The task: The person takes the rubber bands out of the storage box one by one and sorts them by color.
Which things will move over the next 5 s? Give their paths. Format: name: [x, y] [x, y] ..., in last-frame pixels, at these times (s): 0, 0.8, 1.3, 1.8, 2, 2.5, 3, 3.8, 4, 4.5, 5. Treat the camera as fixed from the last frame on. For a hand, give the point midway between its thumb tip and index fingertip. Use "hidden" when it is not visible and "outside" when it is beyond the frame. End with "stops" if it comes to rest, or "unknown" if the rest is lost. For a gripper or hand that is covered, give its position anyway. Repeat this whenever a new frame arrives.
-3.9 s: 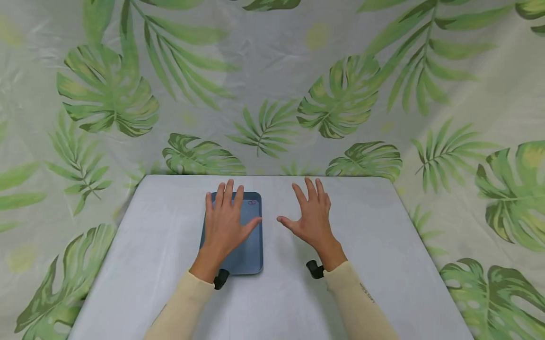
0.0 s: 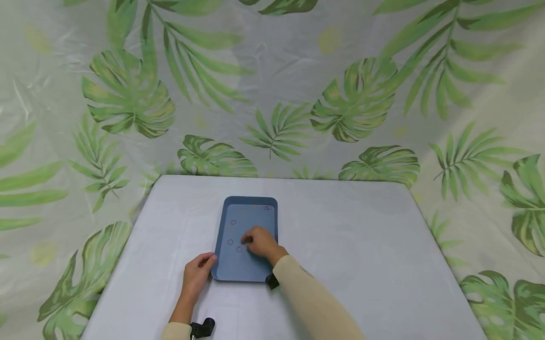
yellow rubber band: [246, 246] [246, 246] [246, 243] [244, 239] [246, 236] [272, 220] [308, 214] [309, 224] [303, 227] stops
right hand: [250, 243] [252, 245] [250, 242] [249, 237] [251, 235] [276, 219] [310, 213] [314, 222] [307, 225] stops

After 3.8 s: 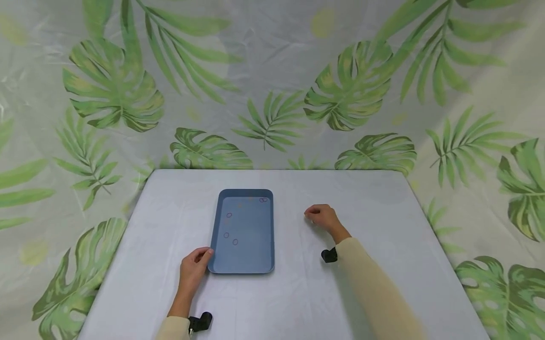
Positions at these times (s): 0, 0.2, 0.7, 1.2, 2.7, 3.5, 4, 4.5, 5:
right hand: [310, 214] [303, 216] [302, 216] [301, 217] [299, 212] [256, 222] [241, 237] stops

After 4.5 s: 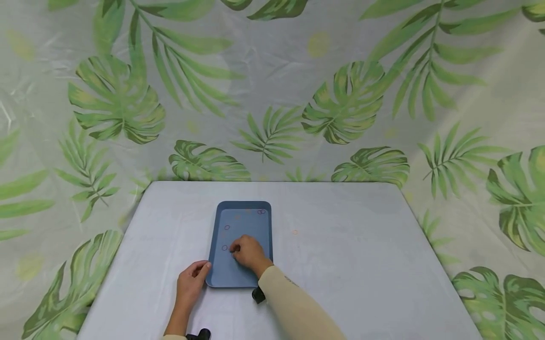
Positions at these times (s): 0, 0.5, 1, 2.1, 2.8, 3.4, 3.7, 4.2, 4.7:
red rubber band: [232, 252] [233, 252] [236, 247] [313, 223] [306, 230] stops
right hand: [237, 251] [239, 252] [241, 245] [316, 220] [312, 228] [308, 229] [308, 229] [307, 228] [283, 214]

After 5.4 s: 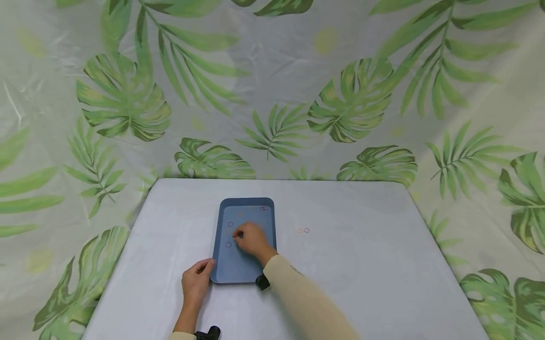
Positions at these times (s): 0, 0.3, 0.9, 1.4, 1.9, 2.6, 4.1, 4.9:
red rubber band: [228, 245] [228, 245] [228, 245] [230, 245] [234, 241] [264, 226] [314, 229] [313, 230]
right hand: [240, 238] [233, 243] [235, 241] [235, 245] [238, 240] [269, 226] [319, 226] [313, 221]

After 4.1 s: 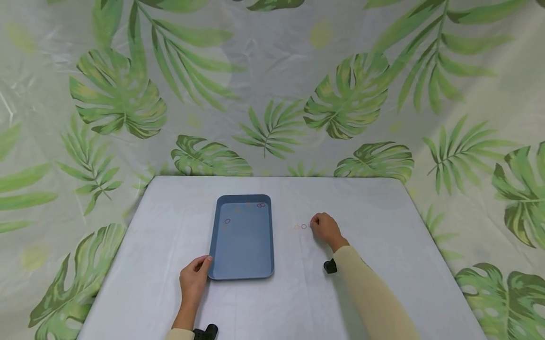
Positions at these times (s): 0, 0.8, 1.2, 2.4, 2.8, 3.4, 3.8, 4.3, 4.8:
red rubber band: [260, 205] [260, 205] [260, 205] hidden hidden hidden [253, 209] [270, 210] [312, 216]
right hand: [316, 223] [310, 218] [286, 207] [264, 208] [266, 208] [261, 207] [257, 206] [275, 208] [315, 213]

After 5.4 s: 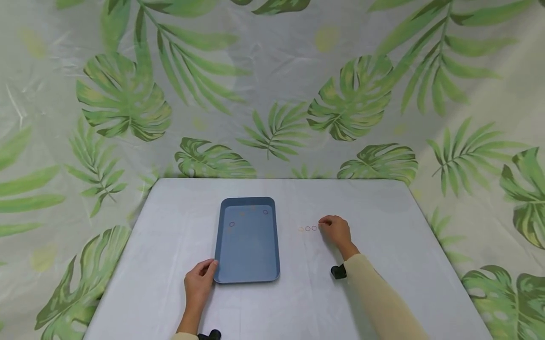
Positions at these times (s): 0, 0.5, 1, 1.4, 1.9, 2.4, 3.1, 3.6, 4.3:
right hand: [324, 223] [322, 225] [322, 223] [316, 217] [288, 206] [272, 205] [270, 214] [271, 213] [264, 207]

